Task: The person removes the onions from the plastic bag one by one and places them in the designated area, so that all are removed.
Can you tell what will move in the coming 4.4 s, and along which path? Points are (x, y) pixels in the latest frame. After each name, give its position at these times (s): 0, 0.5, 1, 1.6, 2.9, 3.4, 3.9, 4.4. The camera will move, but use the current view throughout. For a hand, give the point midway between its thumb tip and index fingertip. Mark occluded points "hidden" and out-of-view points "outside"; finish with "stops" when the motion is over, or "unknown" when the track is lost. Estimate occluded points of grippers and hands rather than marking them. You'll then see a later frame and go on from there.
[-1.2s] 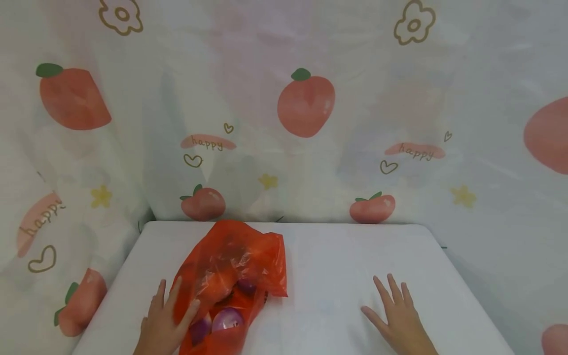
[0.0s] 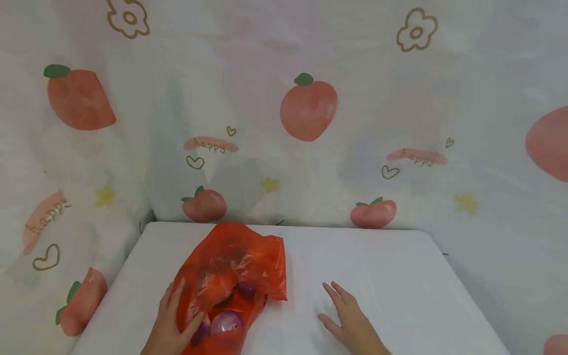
left hand: (207, 294) (209, 298) (212, 296) (213, 289) (215, 276) (216, 276) (217, 278) (218, 280)
right hand: (331, 298) (315, 291) (300, 296) (272, 306) (242, 299) (235, 298) (230, 290) (237, 287)

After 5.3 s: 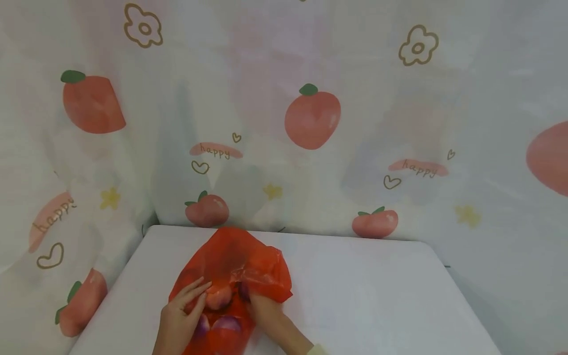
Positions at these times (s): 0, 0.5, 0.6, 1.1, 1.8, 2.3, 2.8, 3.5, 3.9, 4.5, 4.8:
purple and white onion: (248, 291) (249, 292) (249, 292) (251, 293) (251, 292) (251, 291) (247, 295) (250, 325) (264, 342) (291, 337) (299, 321)
right hand: (251, 292) (254, 291) (255, 291) (257, 294) (254, 287) (255, 290) (256, 286) (263, 321) (275, 342) (302, 337) (313, 319)

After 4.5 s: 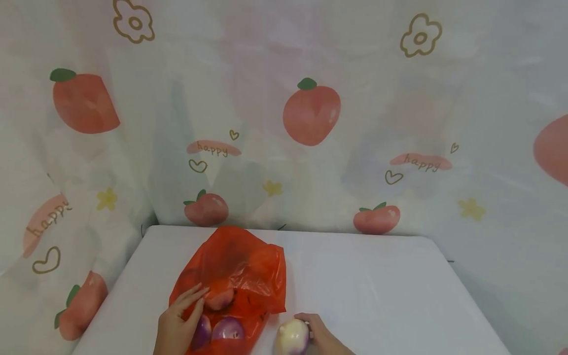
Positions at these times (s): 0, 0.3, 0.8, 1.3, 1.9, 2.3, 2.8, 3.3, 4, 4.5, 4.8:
purple and white onion: (293, 337) (301, 320) (310, 288) (319, 280) (324, 273) (327, 274) (328, 274) (324, 277) stops
right hand: (303, 337) (315, 318) (323, 287) (331, 279) (338, 274) (340, 274) (342, 275) (342, 262) (291, 288) (272, 300) (263, 311)

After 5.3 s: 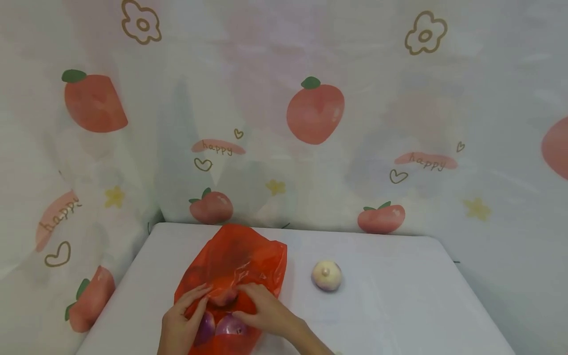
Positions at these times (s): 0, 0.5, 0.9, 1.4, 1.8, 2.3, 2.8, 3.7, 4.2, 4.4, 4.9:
purple and white onion: (232, 328) (232, 328) (232, 328) (229, 330) (230, 332) (232, 332) (234, 328) (239, 310) (229, 318) (234, 323) (233, 330)
right hand: (244, 300) (238, 298) (229, 306) (228, 317) (233, 328) (237, 330) (239, 324) (247, 304) (251, 303) (245, 312) (239, 328)

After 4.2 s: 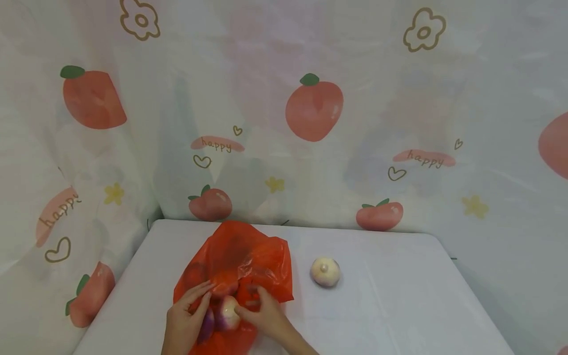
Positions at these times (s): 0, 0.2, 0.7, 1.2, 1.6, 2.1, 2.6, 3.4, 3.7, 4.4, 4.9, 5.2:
purple and white onion: (228, 314) (233, 319) (233, 325) (238, 320) (241, 317) (246, 314) (254, 308) (281, 303) (297, 294) (320, 287) (340, 279) (349, 278)
right hand: (250, 298) (244, 308) (239, 323) (242, 317) (248, 313) (256, 311) (264, 305) (290, 302) (305, 291) (330, 283) (350, 277) (359, 276)

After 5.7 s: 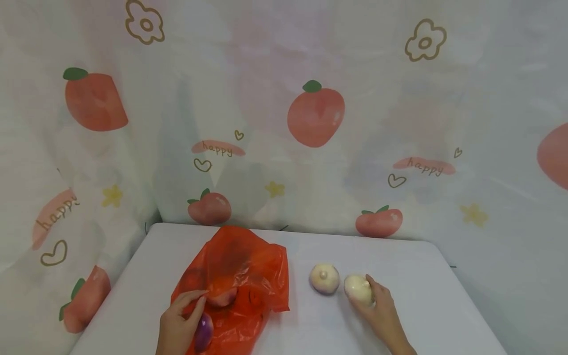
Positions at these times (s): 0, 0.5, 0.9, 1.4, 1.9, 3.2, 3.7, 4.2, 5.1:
right hand: (368, 285) (373, 290) (373, 287) (373, 285) (374, 278) (332, 279) (311, 288) (295, 298) (280, 301)

